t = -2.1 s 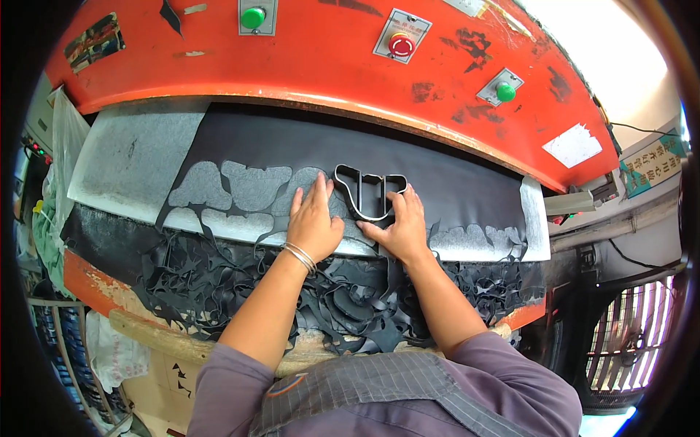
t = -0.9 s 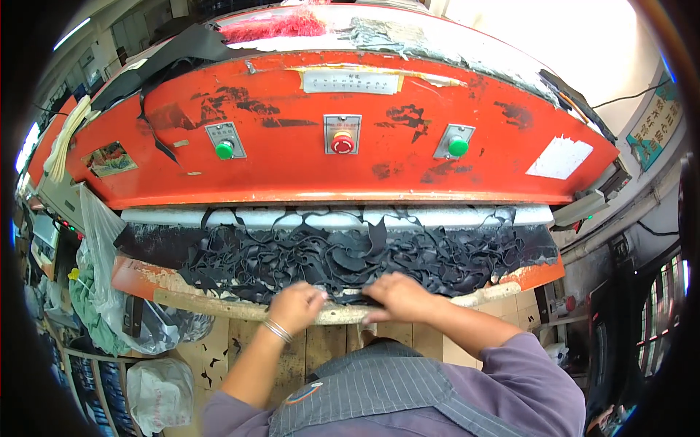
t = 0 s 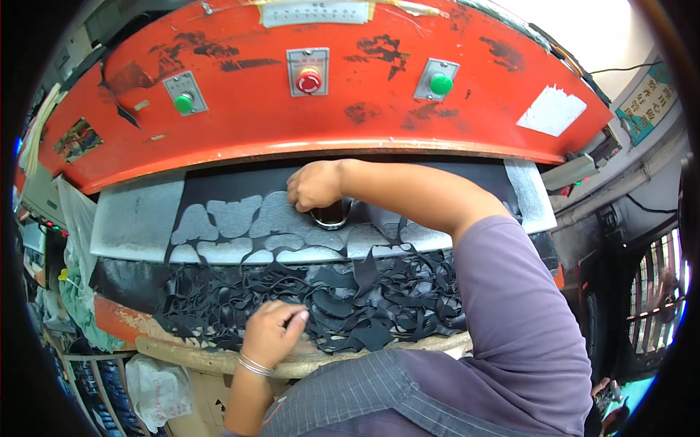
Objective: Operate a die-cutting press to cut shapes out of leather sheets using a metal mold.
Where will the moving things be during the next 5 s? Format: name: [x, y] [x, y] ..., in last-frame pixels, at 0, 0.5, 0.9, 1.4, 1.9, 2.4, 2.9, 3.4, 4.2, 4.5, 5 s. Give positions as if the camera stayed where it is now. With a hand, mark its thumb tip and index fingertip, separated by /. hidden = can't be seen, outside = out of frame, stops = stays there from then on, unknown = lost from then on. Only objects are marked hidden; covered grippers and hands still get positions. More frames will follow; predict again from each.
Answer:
large metal cutting die: [329, 212] [382, 195] [383, 202] [384, 201] [384, 224] [384, 224] [384, 224] [408, 189] [430, 192] [429, 187] hidden
left hand: [303, 316]/[301, 311] [352, 233]/[339, 198] [349, 227]/[336, 198] [349, 227]/[339, 201] [156, 165]/[163, 166] [339, 338]/[334, 328] [344, 337]/[338, 332] [378, 324]/[365, 301] [377, 218]/[356, 184] [381, 215]/[361, 181] [230, 173]/[225, 166]
right hand: [309, 209]/[308, 205] [400, 194]/[404, 191] [409, 226]/[411, 197] [410, 228]/[413, 199] [452, 145]/[468, 131] [369, 344]/[371, 324] [382, 240]/[383, 234] [388, 169]/[382, 159] [412, 221]/[420, 189] [415, 215]/[424, 183] [438, 165]/[456, 133]

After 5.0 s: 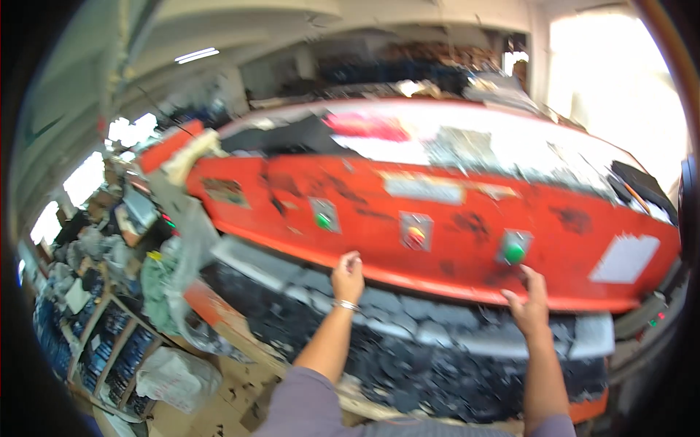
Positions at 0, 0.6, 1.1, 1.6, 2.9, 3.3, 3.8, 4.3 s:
large metal cutting die: hidden hidden hidden hidden [519, 295] [515, 315] [517, 320] [522, 318]
left hand: [357, 259]/[356, 254] [368, 268]/[365, 280] [459, 394]/[451, 394] [446, 406]/[442, 404] [391, 394]/[397, 394] [465, 343]/[469, 320] [486, 347]/[484, 316] [483, 348]/[483, 318]
right hand: [505, 295]/[523, 270] [516, 302]/[527, 291] [463, 413]/[476, 395] [455, 427]/[465, 408] [522, 285]/[525, 284] [524, 312]/[527, 315] [530, 346]/[541, 324] [528, 351]/[539, 327]

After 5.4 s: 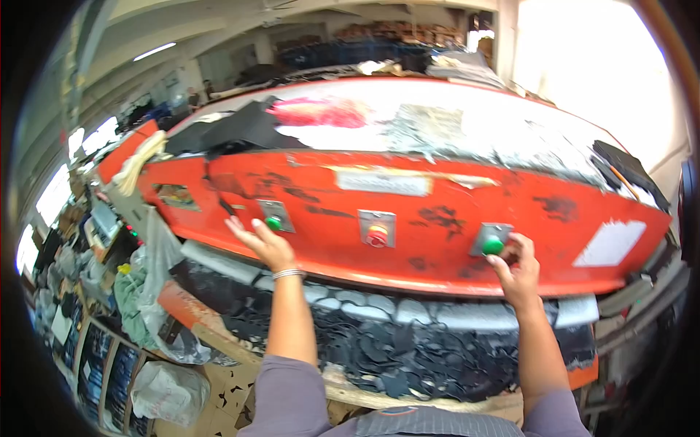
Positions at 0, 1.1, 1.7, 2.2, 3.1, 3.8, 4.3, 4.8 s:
large metal cutting die: hidden hidden [438, 279] [490, 276] [493, 274] hidden hidden [494, 254]
left hand: [249, 219]/[222, 218] [422, 378]/[414, 374] [430, 319]/[428, 317] [474, 285]/[463, 260] [468, 283]/[458, 257] [261, 218]/[252, 201] [411, 366]/[407, 361] [400, 368]/[394, 367]
right hand: [489, 254]/[506, 234] [435, 394]/[439, 377] [452, 268]/[451, 268] [508, 277]/[512, 280] [504, 295]/[519, 269] [443, 239]/[458, 233] [425, 384]/[434, 364] [457, 335]/[455, 315]

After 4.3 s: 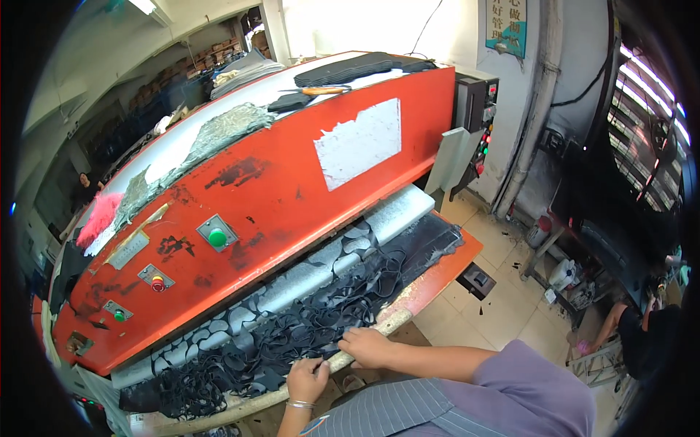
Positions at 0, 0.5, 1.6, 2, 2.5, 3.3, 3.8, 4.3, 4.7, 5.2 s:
large metal cutting die: hidden [316, 227] [327, 372] [312, 375] [303, 367] [288, 353] stops
small metal cutting die: hidden hidden hidden hidden hidden hidden [339, 262] [377, 220] [379, 223] [373, 230]
large black leather cutouts: hidden hidden [321, 386] [297, 433] hidden hidden hidden hidden hidden hidden
left hand: [326, 364]/[322, 362] [318, 373]/[315, 375] [328, 357]/[318, 351] [276, 432]/[294, 419] outside outside [237, 395]/[222, 387] [233, 411]/[225, 410] [228, 414]/[223, 417] [223, 418]/[218, 419]
right hand: [357, 368]/[346, 348] [336, 316]/[323, 299] [350, 397]/[322, 371] [348, 391]/[328, 365] [323, 302]/[317, 291] [286, 361]/[279, 345] [332, 279]/[333, 259] [374, 221]/[381, 214] [383, 236]/[384, 214] [385, 244]/[382, 223]

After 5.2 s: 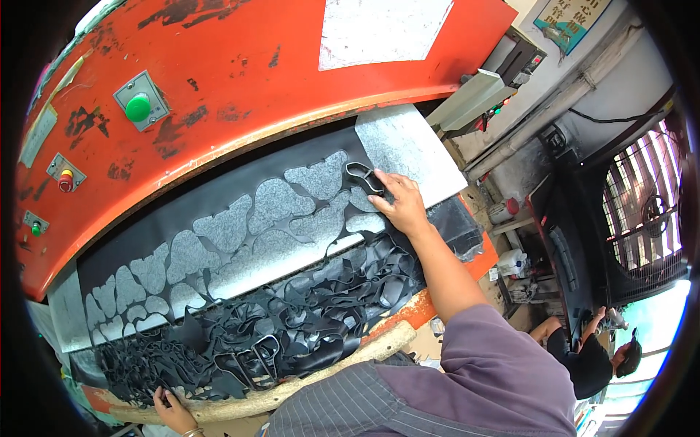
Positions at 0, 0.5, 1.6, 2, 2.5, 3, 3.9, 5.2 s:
small metal cutting die: [364, 178] [365, 176] [367, 169] [368, 167] [373, 170] [359, 150] [372, 156] hidden
left hand: [166, 388]/[160, 386] [171, 390]/[163, 386] [226, 371]/[224, 370] [230, 363]/[227, 369] [243, 387]/[236, 394] [238, 387]/[232, 396] [241, 387]/[236, 397] [60, 278]/[46, 278]
right hand: [374, 201]/[378, 173] [370, 194]/[375, 167] [323, 351]/[325, 326] [330, 347]/[326, 325] [372, 181]/[383, 171] [358, 159]/[369, 129] [374, 179]/[381, 151] [178, 173]/[197, 145]

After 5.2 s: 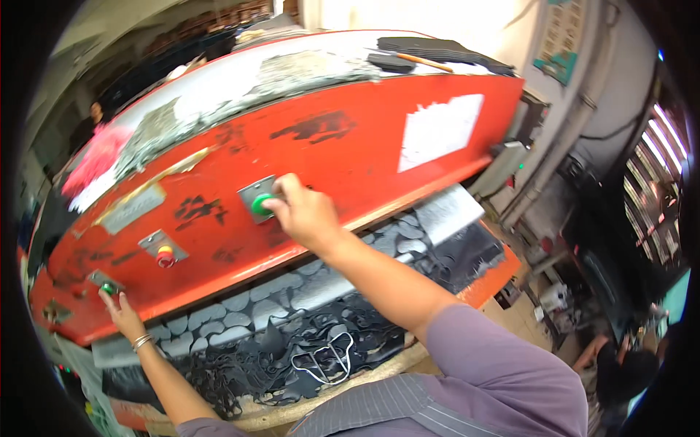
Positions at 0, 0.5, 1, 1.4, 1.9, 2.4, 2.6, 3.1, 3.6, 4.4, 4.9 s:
small metal cutting die: hidden hidden hidden [408, 207] [433, 209] [375, 407] outside outside [450, 227] [458, 254] [463, 274]
small black leather cutouts: hidden hidden hidden hidden hidden hidden [352, 433] outside outside hidden hidden
black leather sheet: [284, 293] [284, 293] [284, 293] [284, 293] [284, 293] [284, 293] [284, 293] [284, 293] [284, 293] [284, 293] [272, 278]
left hand: [120, 299]/[102, 296] [302, 387]/[298, 384] [324, 377]/[318, 382] [336, 383]/[331, 390] [335, 386]/[333, 394] [362, 391]/[361, 386] [362, 429]/[350, 421] outside outside outside [150, 341]/[149, 342]
right hand: [273, 214]/[286, 196] [379, 363]/[389, 347] [374, 343]/[386, 330] [397, 213]/[405, 200] [421, 203]/[420, 198] [378, 389]/[360, 375] [373, 422]/[356, 419] [371, 418]/[365, 411] [437, 181]/[431, 168] [451, 224]/[451, 207] [412, 215]/[423, 200]

